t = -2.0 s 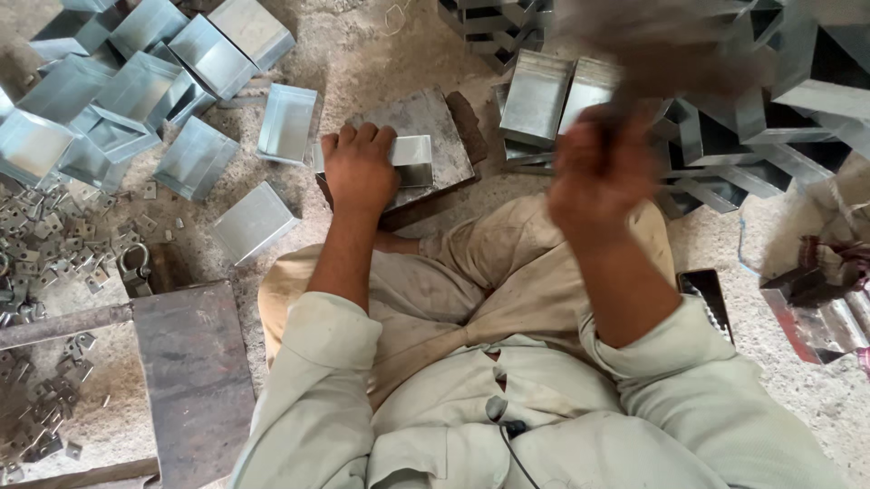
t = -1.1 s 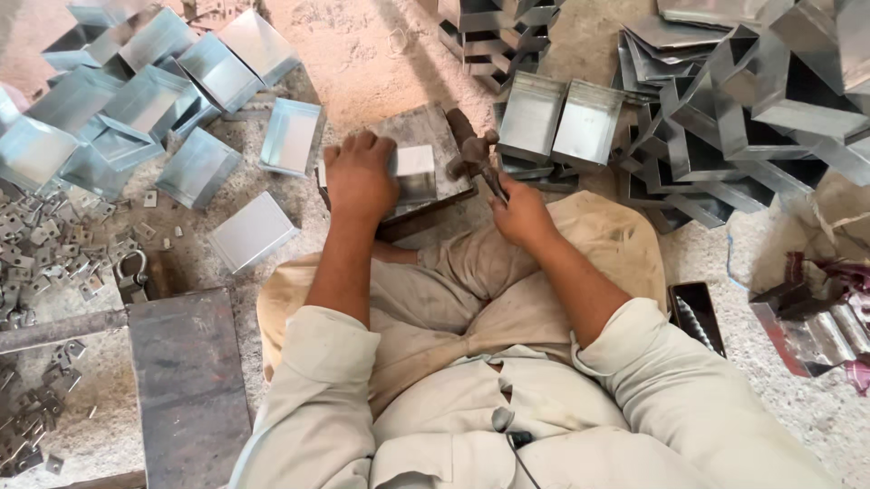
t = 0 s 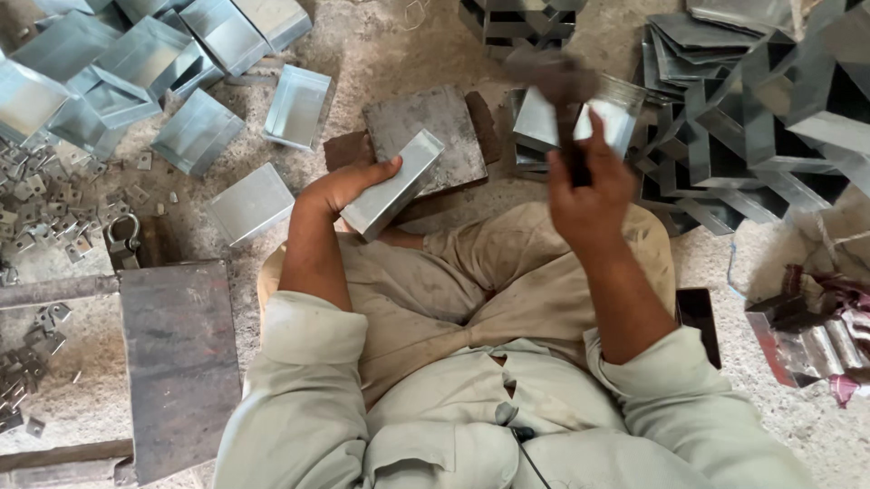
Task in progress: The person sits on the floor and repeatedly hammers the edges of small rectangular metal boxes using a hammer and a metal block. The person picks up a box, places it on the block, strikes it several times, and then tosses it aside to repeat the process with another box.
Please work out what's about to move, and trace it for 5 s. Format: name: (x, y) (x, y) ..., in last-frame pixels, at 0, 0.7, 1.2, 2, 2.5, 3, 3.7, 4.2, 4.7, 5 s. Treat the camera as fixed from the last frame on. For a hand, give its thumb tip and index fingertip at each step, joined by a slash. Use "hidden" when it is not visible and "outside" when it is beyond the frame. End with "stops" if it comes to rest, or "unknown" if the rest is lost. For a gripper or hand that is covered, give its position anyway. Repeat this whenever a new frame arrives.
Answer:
ball-peen hammer: (568, 115) (609, 108) (422, 187) (520, 143) (438, 153) (449, 160) (482, 169) (452, 201) (473, 186) (473, 186)
small rectangular sheet-metal box: (393, 186) (420, 116) (422, 114) (384, 165) (392, 182) (409, 147) (407, 151) (180, 40) (124, 40) (124, 40)
small rectangular sheet-metal box: (536, 120) (536, 120) (536, 120) (536, 120) (536, 120) (536, 120) (536, 120) (536, 120) (536, 120) (541, 88)
left hand: (402, 162)/(365, 137) (432, 182)/(357, 80) (439, 172)/(376, 81) (381, 148)/(370, 145) (389, 170)/(364, 128) (409, 193)/(388, 116) (406, 196)/(384, 119) (191, 89)/(130, 31) (374, 121)/(356, 104) (367, 131)/(355, 119)
right hand: (550, 156)/(588, 112) (604, 147)/(633, 132) (516, 185)/(522, 140) (568, 158)/(611, 104) (487, 171)/(494, 127) (493, 182)/(492, 149) (490, 184)/(493, 169) (477, 178)/(486, 147) (528, 144)/(535, 114) (534, 139)/(527, 133)

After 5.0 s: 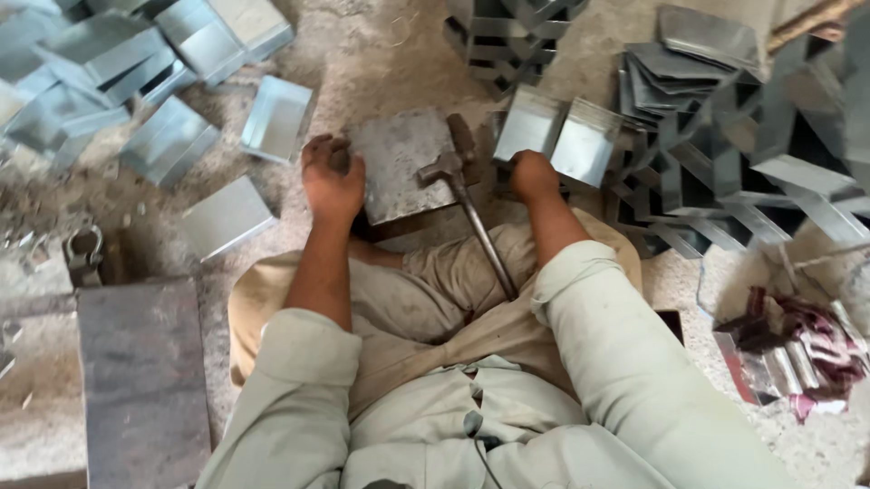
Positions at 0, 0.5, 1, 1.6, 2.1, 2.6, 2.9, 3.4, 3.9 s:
ball-peen hammer: (470, 211) (470, 211) (484, 211) (535, 158) (516, 168) (481, 185) (495, 181) (365, 142) (506, 184)
small rectangular sheet-metal box: (530, 126) (445, 152) (404, 177) (405, 183) (405, 183) (387, 197) (402, 183) stops
left hand: (357, 157)/(344, 144) (392, 161)/(396, 161) (348, 150)/(349, 122) (390, 167)/(398, 155) (389, 164)/(397, 152) (389, 167)/(397, 152) (378, 169)/(373, 140) (401, 159)/(386, 132) (401, 152)/(388, 133)
right hand: (517, 170)/(511, 162) (483, 190)/(484, 171) (472, 200)/(481, 180) (508, 177)/(516, 159) (490, 180)/(505, 136) (481, 197)/(482, 168) (500, 192)/(509, 162) (452, 139)/(451, 101) (515, 172)/(515, 164)

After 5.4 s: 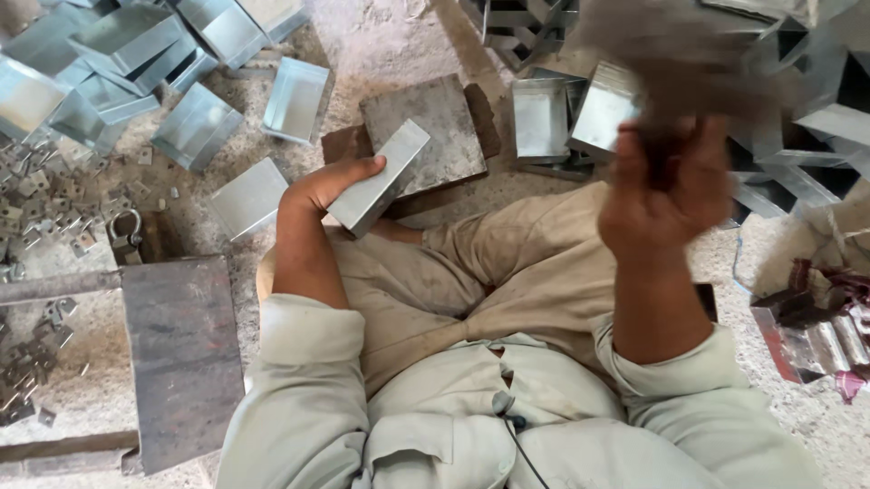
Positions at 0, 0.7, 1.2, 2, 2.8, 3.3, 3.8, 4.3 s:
ball-peen hammer: (669, 115) (482, 145) (526, 127) (531, 167) (681, 104) (525, 100) (521, 134) (524, 104)
small rectangular sheet-metal box: (379, 177) (393, 178) (412, 143) (416, 153) (410, 143) (409, 140) (412, 142) (405, 138)
left hand: (381, 163)/(369, 148) (396, 170)/(382, 151) (409, 189)/(388, 112) (408, 185)/(405, 119) (396, 142)/(405, 124) (398, 136)/(406, 123) (399, 132)/(404, 117) (394, 137)/(397, 118)
right hand: (618, 148)/(681, 118) (494, 174)/(495, 132) (522, 152)/(535, 123) (520, 165)/(526, 158) (621, 141)/(674, 103) (524, 138)/(539, 104) (517, 145)/(525, 134) (519, 133)/(530, 112)

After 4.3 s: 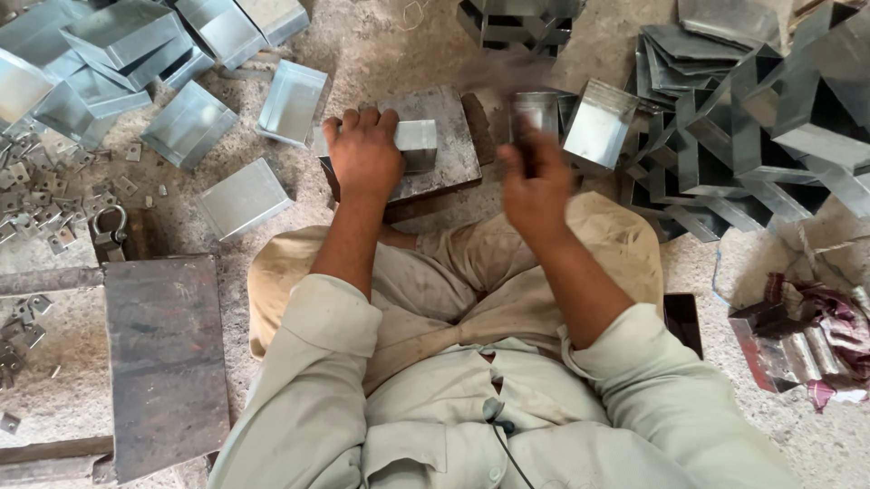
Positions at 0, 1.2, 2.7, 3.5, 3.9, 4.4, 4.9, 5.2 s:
ball-peen hammer: (517, 115) (452, 98) (494, 164) (587, 124) (491, 131) (508, 183) (481, 171) (476, 174)
small rectangular sheet-metal box: (397, 144) (454, 131) (422, 154) (408, 113) (411, 112) (399, 131) outside hidden
left hand: (386, 143)/(389, 124) (423, 131)/(410, 122) (419, 203)/(392, 115) (427, 168)/(368, 90) (428, 166)/(368, 88) (404, 181)/(371, 112) (247, 69)/(201, 40) (350, 127)/(311, 145)
right hand: (510, 143)/(522, 123) (457, 131)/(451, 91) (497, 180)/(500, 158) (551, 160)/(580, 131) (492, 163)/(502, 130) (494, 193)/(501, 179) (474, 186)/(484, 156) (465, 174)/(477, 152)

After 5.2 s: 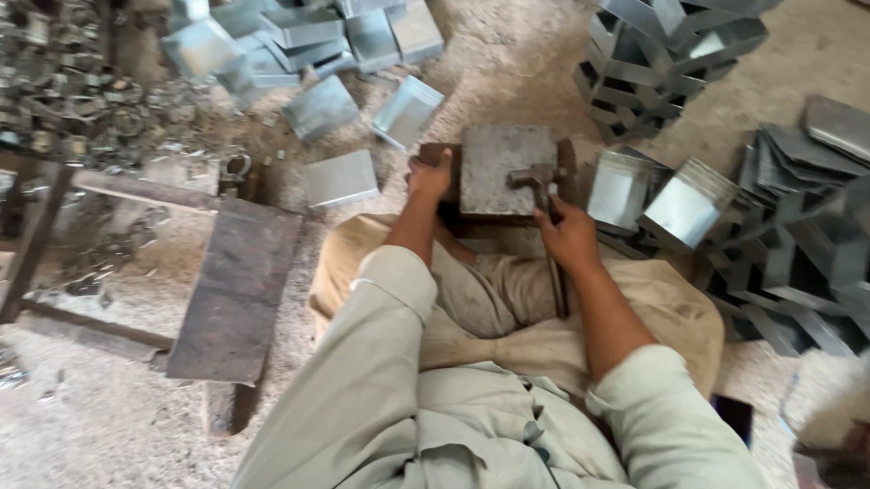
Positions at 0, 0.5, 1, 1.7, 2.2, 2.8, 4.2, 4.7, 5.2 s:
ball-peen hammer: (546, 217) (531, 228) (531, 228) (531, 228) (531, 228) (531, 228) (600, 169) (566, 168) (573, 175)
small rectangular sheet-metal box: (691, 204) (691, 204) (691, 204) (691, 204) (690, 193) (662, 166) (498, 162) stops
square metal block on dark base: (507, 170) (489, 177) (495, 164) (492, 167) (503, 173) stops
left hand: (444, 148)/(406, 156) (419, 151)/(402, 172) (429, 137)/(411, 153) (423, 144)/(405, 158) (427, 149)/(405, 148) (462, 147)/(456, 147) (493, 146)/(503, 138) (494, 152)/(498, 149) (494, 149)/(499, 146)
right hand: (538, 212)/(554, 195) (564, 164)/(556, 178) (564, 165)/(555, 162) (557, 157)/(558, 156) (647, 210)/(665, 198) (651, 200)/(654, 185) (597, 210)/(620, 176) (589, 191)/(596, 153) (577, 202)/(584, 168)

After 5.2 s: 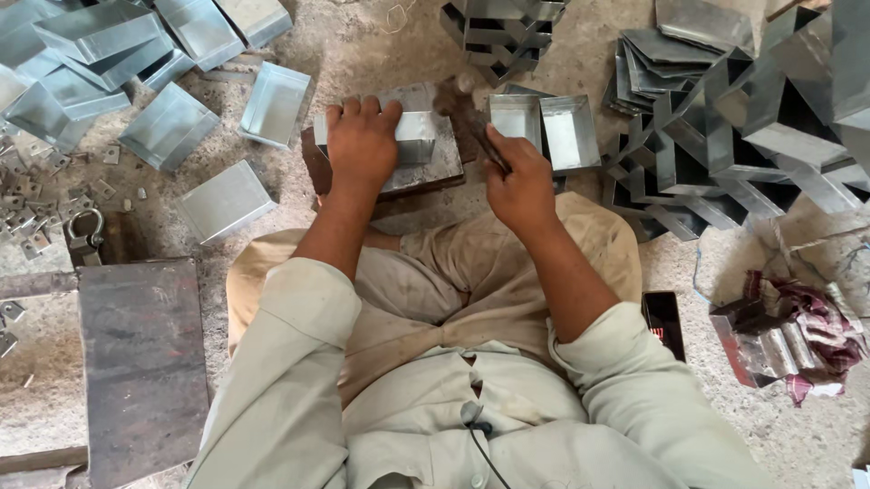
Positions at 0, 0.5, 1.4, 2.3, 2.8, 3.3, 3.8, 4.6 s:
ball-peen hammer: (477, 129) (509, 122) (438, 48) (534, 86) (475, 109) (501, 150) (501, 138) (598, 106)
small rectangular sheet-metal box: (394, 137) (414, 120) (424, 107) (388, 126) (384, 128) (391, 156) (397, 146) (370, 174)
left hand: (387, 120)/(391, 115) (375, 129)/(375, 102) (392, 109)/(385, 99) (366, 119)/(362, 109) (362, 121)/(359, 111) (364, 131)/(364, 124) (397, 203)/(371, 114) (377, 157)/(350, 131)
right hand: (488, 159)/(486, 122) (508, 162)/(517, 123) (435, 104)/(429, 68) (564, 118)/(575, 98) (503, 143)/(512, 103) (498, 181)/(508, 155) (500, 172)/(510, 144) (554, 149)/(578, 126)

